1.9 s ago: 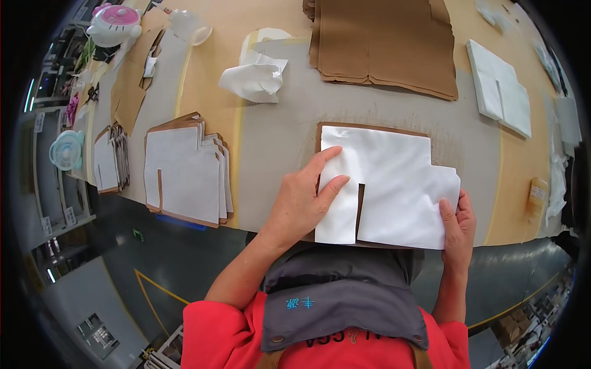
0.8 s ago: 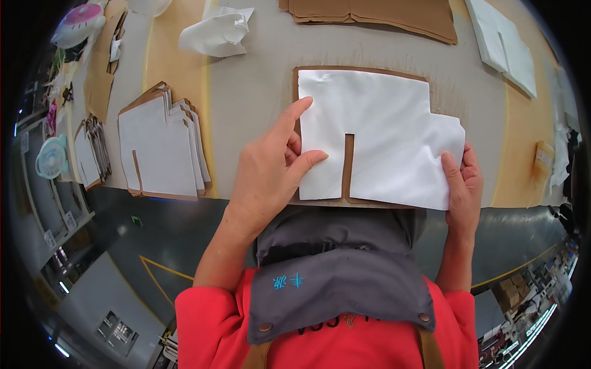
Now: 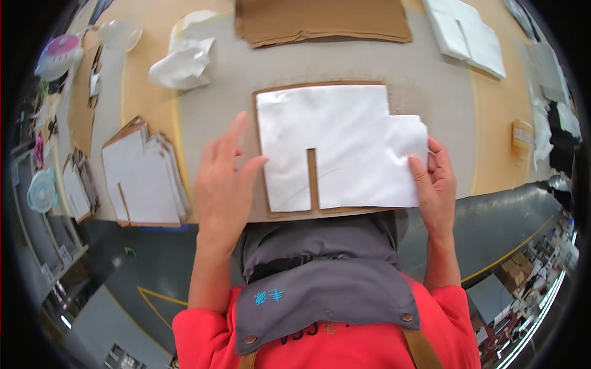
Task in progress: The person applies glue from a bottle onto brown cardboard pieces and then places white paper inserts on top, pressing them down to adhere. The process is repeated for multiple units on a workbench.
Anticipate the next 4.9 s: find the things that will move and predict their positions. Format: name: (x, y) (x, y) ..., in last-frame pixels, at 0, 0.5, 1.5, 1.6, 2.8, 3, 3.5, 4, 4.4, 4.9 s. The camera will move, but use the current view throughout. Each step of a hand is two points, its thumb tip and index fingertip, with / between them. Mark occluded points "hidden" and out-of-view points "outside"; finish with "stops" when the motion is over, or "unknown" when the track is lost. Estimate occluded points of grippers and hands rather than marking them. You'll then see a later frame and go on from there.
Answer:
white slotted paper insert: (340, 148) (333, 132) (380, 173) (380, 173) (380, 173) (380, 173) (330, 157) (310, 148) (314, 146) (322, 151)
left hand: (265, 162)/(249, 118) (383, 157)/(407, 143) (380, 153)/(393, 111) (369, 148)/(383, 104) (325, 150)/(290, 93) (315, 153)/(274, 99) (263, 139)/(232, 105) (280, 141)/(252, 101) (293, 130)/(285, 126) (277, 104)/(276, 101)
right hand: (413, 157)/(417, 136) (412, 165)/(427, 139) (390, 218)/(401, 179) (383, 222)/(397, 179) (364, 159)/(406, 99) (361, 160)/(394, 100) (302, 98)/(307, 97) (316, 97)/(306, 98) (314, 118)/(301, 76) (327, 109)/(322, 94)

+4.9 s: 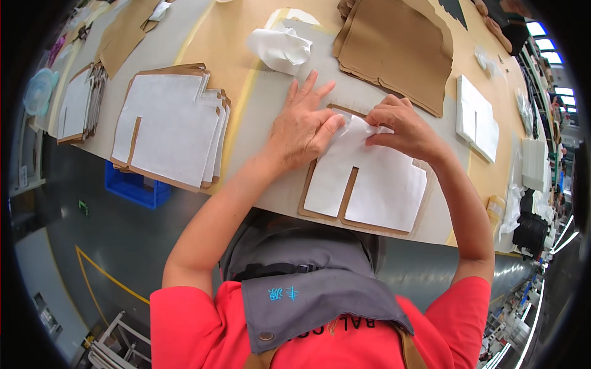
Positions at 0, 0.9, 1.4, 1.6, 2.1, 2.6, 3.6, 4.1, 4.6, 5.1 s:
white slotted paper insert: (371, 172) (489, 266) (468, 190) stops
white slotted paper insert: hidden (370, 175) (370, 175) (370, 175) (369, 177) (376, 178) (164, 121) stops
brown notched cardboard piece: (354, 175) (354, 175) (354, 175) (354, 175) (351, 175) (359, 184) (139, 126) stops
brown notched cardboard piece: (397, 51) (397, 51) (397, 51) (397, 51) (397, 51) (397, 51) (397, 51) (401, 49) (405, 46) (423, 130)
left hand: (340, 123)/(334, 121) (340, 125)/(343, 110) (353, 145)/(365, 114) (360, 150)/(373, 113) (378, 266)/(403, 242) (327, 171)/(317, 119) (150, 126)/(140, 107) (269, 118)/(273, 92) (396, 23)/(386, 25) (408, 133)/(430, 104)
right hand: (371, 144)/(371, 131) (507, 260)/(514, 252) (472, 166)/(477, 150) (430, 152)/(433, 136) (399, 147)/(407, 132) (425, 189)/(424, 181) (359, 71)/(364, 68) (372, 78)/(370, 79) (402, 85)/(406, 78) (460, 156)/(458, 145)

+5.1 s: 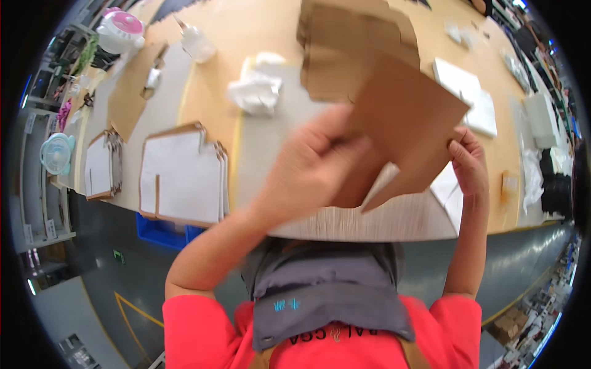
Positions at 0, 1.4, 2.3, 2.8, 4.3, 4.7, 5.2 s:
brown notched cardboard piece: (399, 129) (359, 186) stops
amber glue bottle with nozzle: (509, 186) (533, 183) (394, 155) (364, 174) (444, 183) (449, 203) (463, 211)
left hand: (360, 141)/(376, 107) (354, 193)/(358, 168) (324, 204)/(324, 181) (324, 207)/(324, 182) (313, 207)/(318, 182) unknown
right hand: (451, 142)/(447, 132) (524, 189)/(526, 181) (392, 188)/(423, 129) (354, 209)/(381, 156) (423, 207)/(467, 172) (429, 225)/(469, 189) (449, 228)/(485, 203)

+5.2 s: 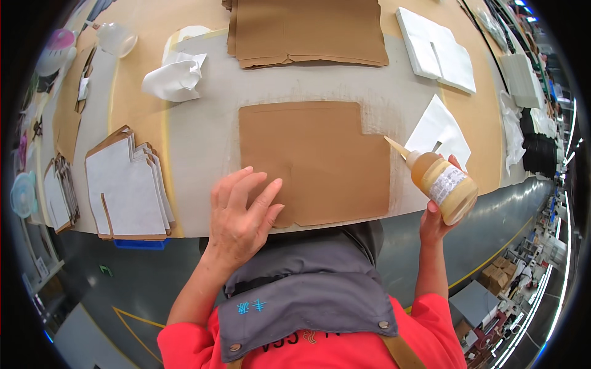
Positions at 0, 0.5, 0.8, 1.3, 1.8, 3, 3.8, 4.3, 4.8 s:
amber glue bottle with nozzle: (442, 184) (446, 202) (444, 221) (442, 236) (426, 231) (419, 198) (381, 195) (392, 195) (388, 232)
left hand: (274, 206)/(278, 183) (286, 221)/(291, 199) (291, 229)/(297, 210) (297, 236)/(305, 219) (294, 245)/(302, 232) (285, 249)/(290, 237) (282, 242)/(285, 230) (282, 244)/(287, 233) (285, 249)/(291, 237)
right hand: (427, 205)/(467, 170) (439, 223)/(465, 183) (437, 242)/(463, 201) (439, 257)/(459, 222) (434, 251)/(440, 217) (406, 239)/(437, 159) (348, 234)/(400, 157) (375, 223)/(408, 157) (369, 270)/(400, 196)

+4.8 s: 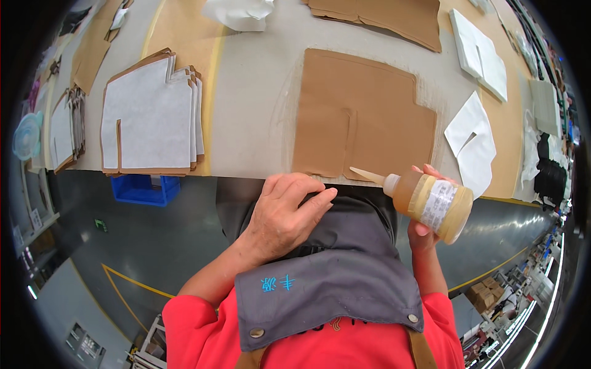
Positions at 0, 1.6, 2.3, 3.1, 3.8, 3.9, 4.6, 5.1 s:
amber glue bottle with nozzle: (430, 201) (428, 161) (408, 159) (432, 174) (407, 183) (405, 182) (431, 75) (412, 62)
left hand: (322, 206)/(334, 191) (321, 206)/(333, 193) (325, 205)/(334, 194) (321, 213)/(329, 202) (321, 213)/(328, 201) (320, 214)/(327, 202) (321, 206)/(326, 196) (321, 201)/(324, 190)
right hand: (412, 235)/(441, 171) (432, 184)/(443, 132) (430, 180)/(416, 143) (440, 201)/(440, 146) (398, 217)/(416, 151) (395, 218)/(413, 150) (445, 86)/(428, 59) (417, 66)/(409, 47)

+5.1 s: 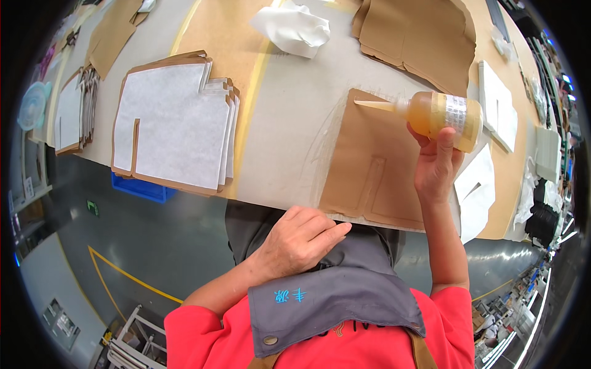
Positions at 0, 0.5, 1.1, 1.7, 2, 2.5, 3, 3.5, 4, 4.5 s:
white slotted paper insert: (477, 191) (477, 191) (477, 191) (477, 191) (477, 191) (477, 191) (482, 196) (501, 219) (553, 261) (422, 190)
amber glue bottle with nozzle: (443, 118) (434, 147) (416, 199) (507, 206) (524, 192) (505, 184) stops
left hand: (339, 235)/(344, 227) (336, 239)/(344, 229) (336, 242)/(345, 235) (335, 242)/(350, 230) (445, 346)/(469, 332) (494, 335)/(501, 330) (460, 291)/(466, 284) (479, 186)/(488, 169) (539, 229)/(532, 226) (377, 163)/(377, 143)
right hand: (450, 128)/(443, 103) (444, 160)/(436, 127) (417, 229)/(425, 167) (520, 223)/(508, 189) (526, 187)/(528, 184) (495, 165)/(501, 157) (477, 162)/(482, 154) (498, 189)/(499, 187) (519, 240)/(516, 200) (442, 210)/(435, 194)

